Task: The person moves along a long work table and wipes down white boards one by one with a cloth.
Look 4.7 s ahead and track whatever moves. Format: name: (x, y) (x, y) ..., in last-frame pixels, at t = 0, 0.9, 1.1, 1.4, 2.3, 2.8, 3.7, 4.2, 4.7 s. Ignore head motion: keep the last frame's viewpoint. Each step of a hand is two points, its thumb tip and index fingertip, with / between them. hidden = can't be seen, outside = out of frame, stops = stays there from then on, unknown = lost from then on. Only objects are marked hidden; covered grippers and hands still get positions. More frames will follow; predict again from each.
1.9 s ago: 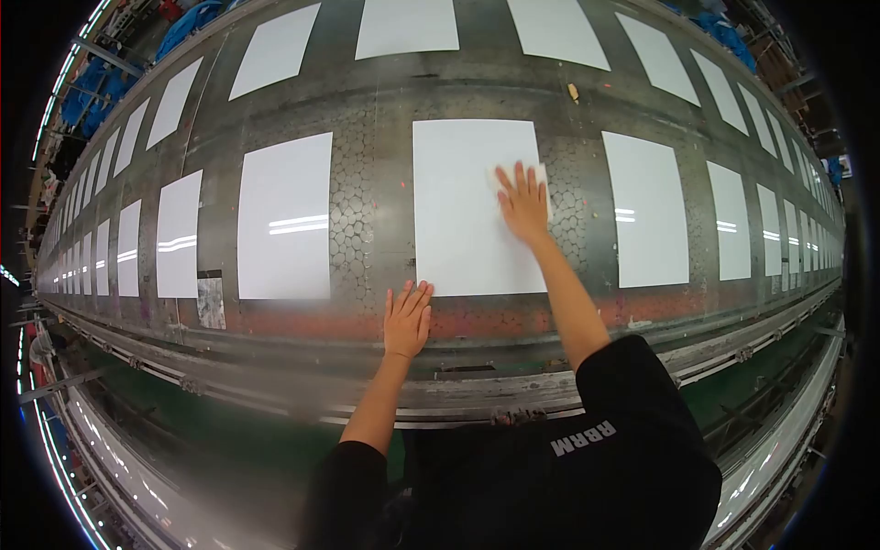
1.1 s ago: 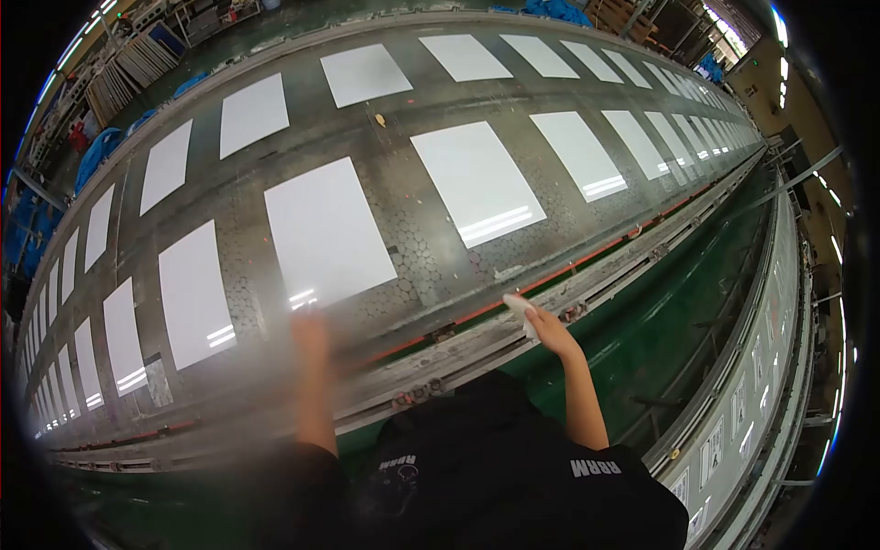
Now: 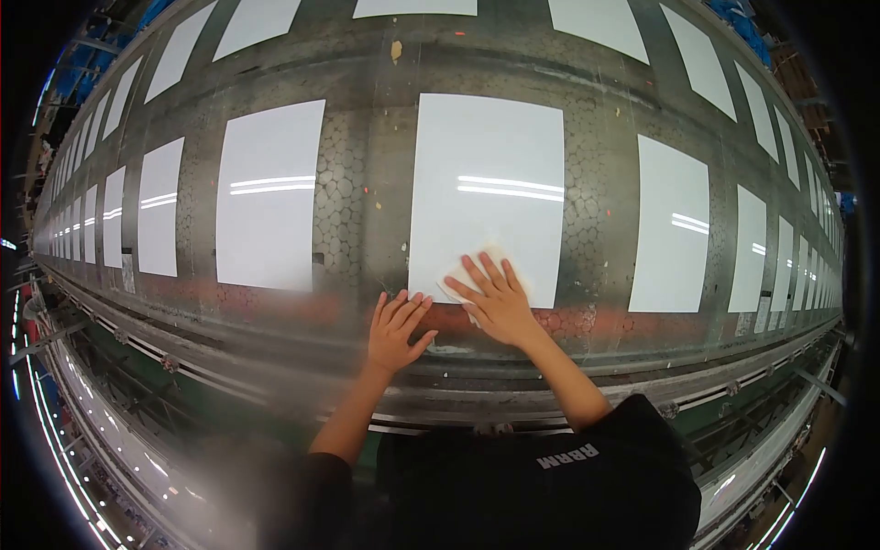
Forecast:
white wiping cloth: (481, 282) (550, 361) (641, 393) (688, 328) (676, 296) (698, 216) (754, 348) (746, 212) (753, 278)
left hand: (431, 330)/(429, 300) (411, 318)/(409, 290) (431, 292)/(429, 282) (628, 341)/(628, 318) (632, 324)/(639, 304) (631, 322)/(637, 305) (722, 338)/(720, 320) (724, 326)/(731, 306) (722, 324)/(729, 305)
right hand: (466, 291)/(450, 264) (567, 359)/(550, 343) (666, 396)/(653, 374) (695, 333)/(693, 312) (663, 304)/(663, 282) (684, 207)/(684, 186) (757, 354)/(756, 341) (740, 212)/(741, 196) (747, 274)/(751, 259)

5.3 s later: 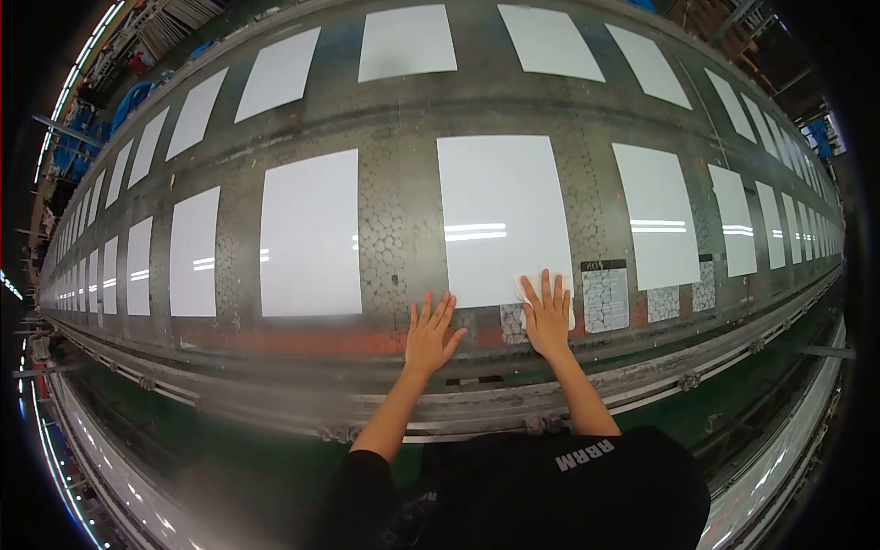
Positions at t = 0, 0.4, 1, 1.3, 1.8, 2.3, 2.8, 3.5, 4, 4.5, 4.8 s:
white wiping cloth: (546, 304) (522, 177) (683, 291) (655, 267) (657, 204) (671, 169) (707, 336) (734, 258) (737, 242) (741, 194) (755, 286)
left hand: (463, 329)/(453, 296) (448, 332)/(444, 301) (622, 306)/(617, 294) (636, 301)/(636, 283) (639, 305)/(642, 281) (634, 300)/(638, 281) (632, 294)/(628, 280) (728, 284)/(729, 269) stops
right hand: (526, 298)/(524, 272) (501, 171)/(497, 157) (686, 293)/(678, 277) (647, 282)/(640, 264) (646, 205)/(642, 186) (656, 160)/(654, 144) (716, 330)/(705, 329) (731, 264)/(727, 250) (733, 247)/(730, 232) (736, 191)/(733, 178) (753, 291)/(748, 280)

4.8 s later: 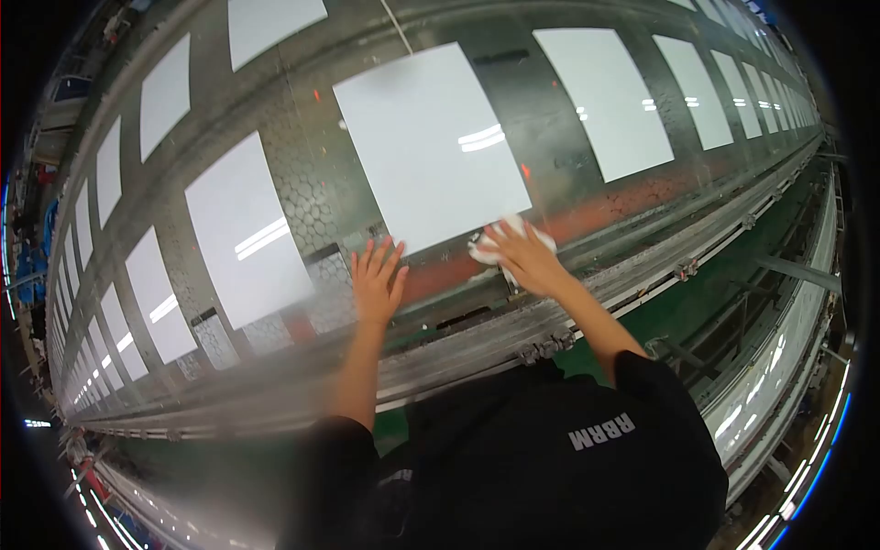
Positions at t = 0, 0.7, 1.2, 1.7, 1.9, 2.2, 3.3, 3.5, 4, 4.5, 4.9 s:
white wiping cloth: (510, 245) (654, 192) (561, 37) (623, 87) (613, 48) (662, 178) (707, 113) (678, 49) (720, 120) (712, 105) (752, 181)
left hand: (404, 269)/(401, 246) (597, 197)/(593, 178) (607, 191)/(608, 169) (604, 191)/(604, 169) (604, 190)/(605, 169) (609, 186)/(611, 166) (707, 152)/(704, 134) stops
right hand: (503, 256)/(481, 240) (649, 198)/(645, 173) (551, 37)/(539, 24) (610, 86)/(598, 70) (596, 46)/(586, 29) (654, 181)/(640, 166) (702, 118)/(696, 104) (672, 48)/(665, 35) (714, 122)/(709, 108) (704, 103)/(701, 88) (754, 171)/(744, 168)

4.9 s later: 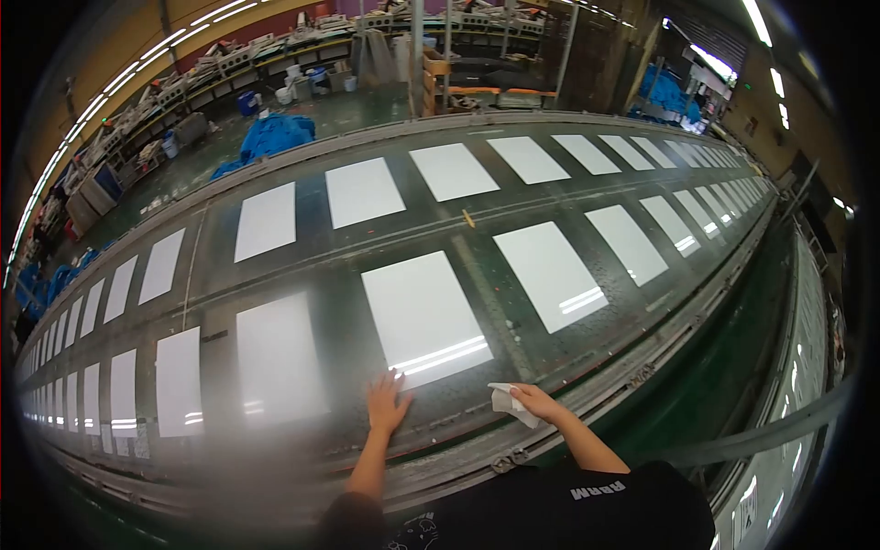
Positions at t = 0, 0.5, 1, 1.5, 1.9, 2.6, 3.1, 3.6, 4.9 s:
white wiping cloth: (513, 403) (621, 322) (552, 294) (556, 291) (554, 255) (618, 313) (643, 266) (610, 230) (680, 277)
left hand: (411, 393)/(403, 375) (443, 352)/(435, 349) (557, 333)/(546, 318) (556, 333)/(546, 317) (557, 331)/(544, 318) (559, 331)/(548, 323) (613, 287)/(609, 287) (641, 289)/(635, 281) (640, 287)/(631, 286)
right hand: (509, 390)/(500, 389) (622, 318)/(615, 310) (546, 302)/(533, 293) (548, 297)/(536, 287) (546, 258)/(536, 248) (628, 298)/(613, 304) (657, 249)/(660, 240) (605, 236)/(597, 227) (681, 265)/(668, 268)

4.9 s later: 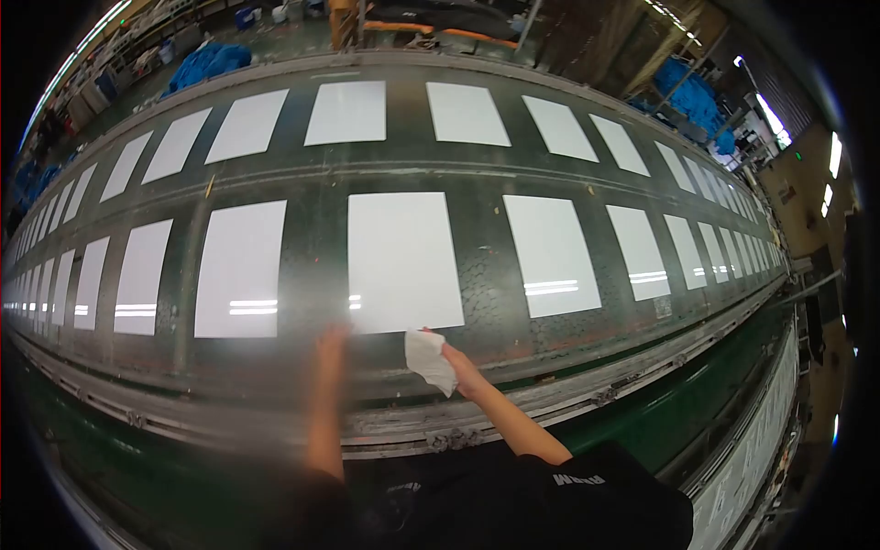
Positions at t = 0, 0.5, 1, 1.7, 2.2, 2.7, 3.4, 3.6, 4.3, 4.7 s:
white wiping cloth: (430, 360) (542, 284) (536, 227) (570, 230) (620, 332) (666, 289) (627, 222) (653, 279) (667, 285) (694, 326)
left hand: (348, 338)/(347, 329) (528, 309)/(518, 290) (535, 318)/(530, 300) (535, 318)/(531, 299) (539, 321)/(530, 301) (616, 301)/(608, 291) (636, 306)/(635, 291) (636, 307)/(635, 292) (637, 306)/(636, 291) (632, 302)/(627, 296)
right hand: (442, 342)/(424, 333) (532, 289)/(522, 273) (519, 231)/(513, 214) (553, 227)/(549, 211) (632, 324)/(618, 322) (672, 293)/(667, 288) (618, 224)/(615, 211) (646, 286)/(641, 272) (661, 287)/(656, 276) (706, 321)/(695, 316)

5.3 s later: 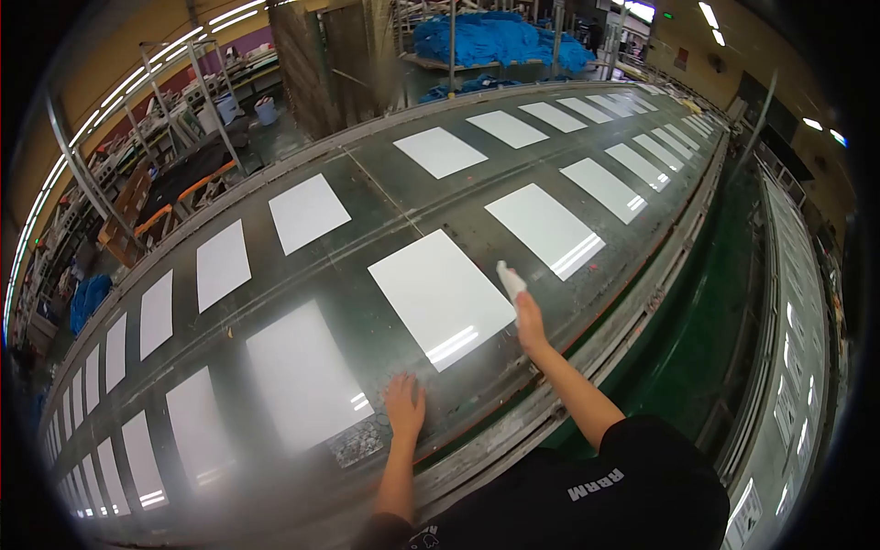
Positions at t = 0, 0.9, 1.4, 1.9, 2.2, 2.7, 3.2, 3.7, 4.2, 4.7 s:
white wiping cloth: (512, 283) (457, 318) (449, 245) (542, 335) (616, 294) (573, 257) (526, 211) (545, 200) (600, 238) (646, 198)
left hand: (421, 385)/(414, 372) (444, 378)/(437, 361) (440, 377)/(437, 362) (426, 376)/(422, 369) (441, 332)/(440, 331) (582, 284)/(575, 273) (580, 284)/(575, 272) (578, 287)/(574, 274) (580, 283)/(579, 270) (616, 241)/(612, 240)
right hand: (520, 290)/(511, 274) (448, 336)/(430, 323) (431, 258)/(421, 246) (550, 338)/(540, 337) (629, 283)/(616, 286) (568, 270)/(555, 263) (517, 219)/(506, 210) (533, 208)/(524, 197) (595, 251)/(584, 240) (645, 205)/(638, 194)

